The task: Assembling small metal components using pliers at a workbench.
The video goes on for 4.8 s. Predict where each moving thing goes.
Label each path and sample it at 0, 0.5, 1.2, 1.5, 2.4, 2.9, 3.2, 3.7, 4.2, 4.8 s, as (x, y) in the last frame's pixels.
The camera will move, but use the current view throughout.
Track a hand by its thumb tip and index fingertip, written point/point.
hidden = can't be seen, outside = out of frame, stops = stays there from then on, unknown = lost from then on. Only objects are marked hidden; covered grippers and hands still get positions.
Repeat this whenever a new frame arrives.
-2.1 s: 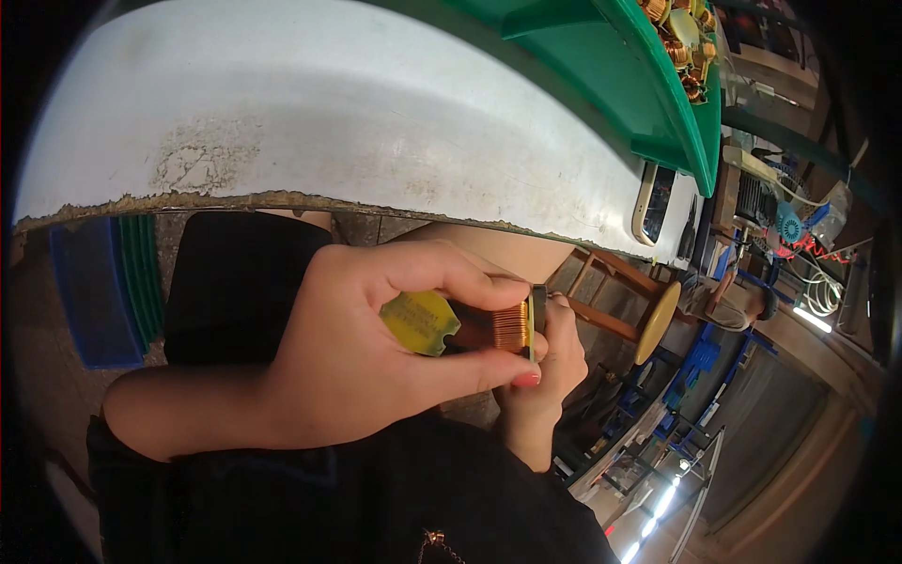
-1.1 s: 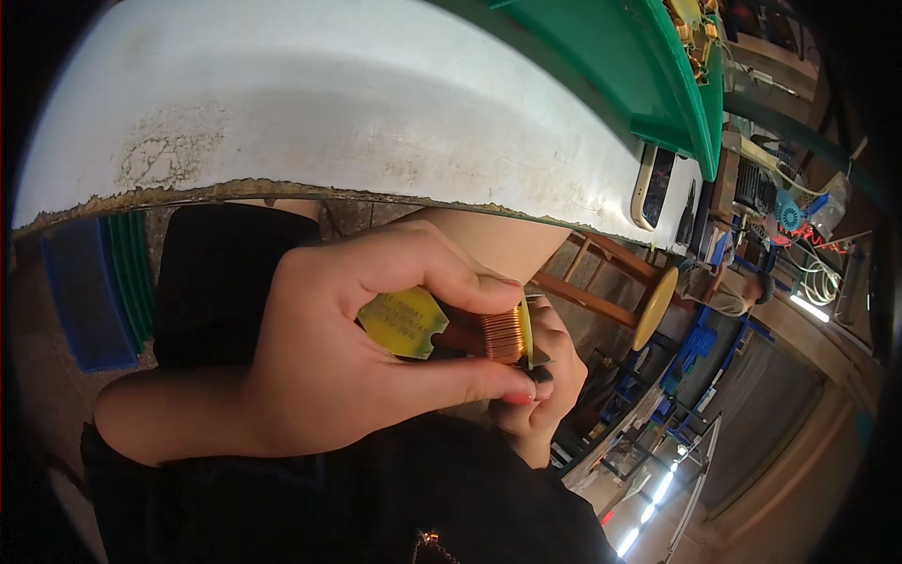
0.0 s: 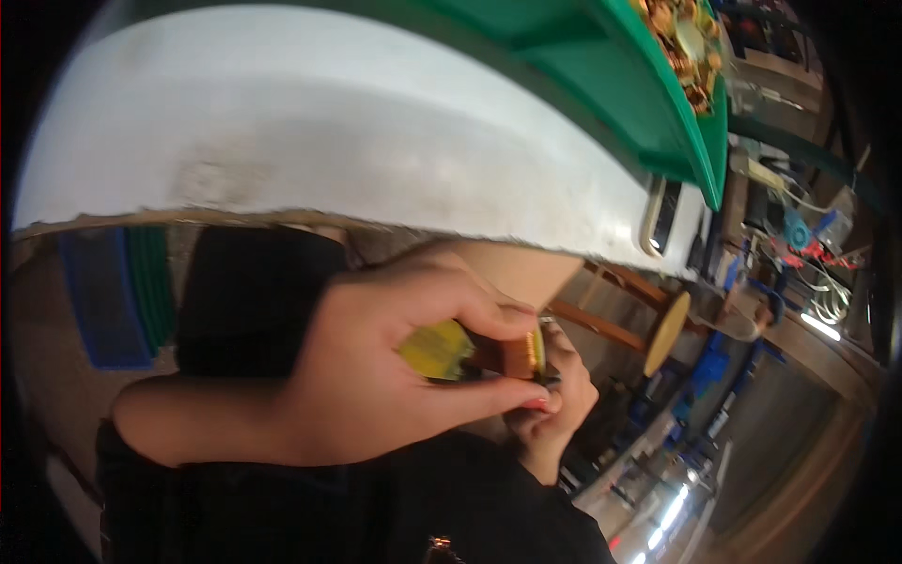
small pliers: (550, 376) hidden hidden hidden (817, 443) (829, 464) hidden hidden (775, 472) (760, 425)

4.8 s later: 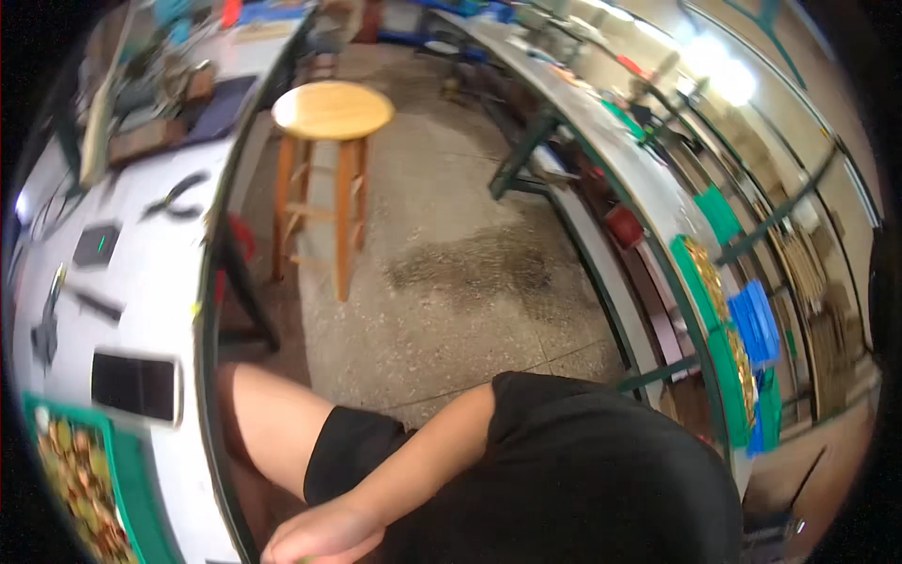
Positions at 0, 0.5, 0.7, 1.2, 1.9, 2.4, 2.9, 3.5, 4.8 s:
left hand: (279, 401)/(260, 348) outside outside outside outside outside outside outside outside

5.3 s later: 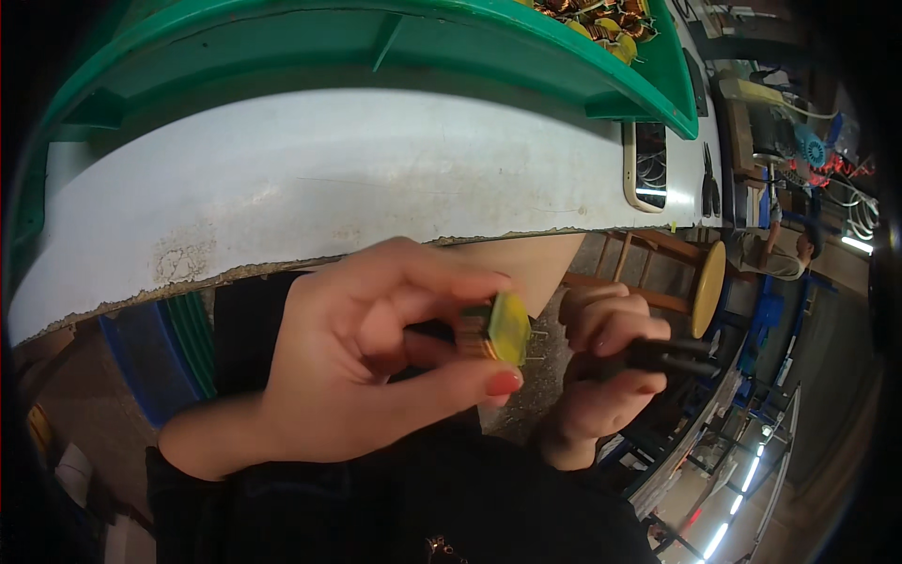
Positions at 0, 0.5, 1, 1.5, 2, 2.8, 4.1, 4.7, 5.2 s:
copper coil with yellow base: (495, 330) (463, 329) (465, 336) (438, 321) (408, 329) (405, 333) (433, 326) (432, 321) (441, 339)
small pliers: (662, 357) (516, 308) (507, 316) (490, 302) (507, 315) (506, 318) (487, 354) (485, 342) (504, 321)
left hand: (489, 390)/(499, 302) (442, 305)/(480, 325) (458, 329)/(476, 334) (438, 379)/(431, 300) (408, 386)/(395, 307) (405, 387)/(389, 315) (428, 388)/(412, 310) (430, 376)/(413, 311) (433, 391)/(427, 318)
right hand: (619, 378)/(575, 347) (495, 326)/(500, 308) (490, 333)/(501, 316) (464, 325)/(478, 314) (475, 331)/(476, 320) (465, 331)/(464, 320) (461, 359)/(459, 330) (458, 356)/(464, 334) (483, 339)/(470, 315)

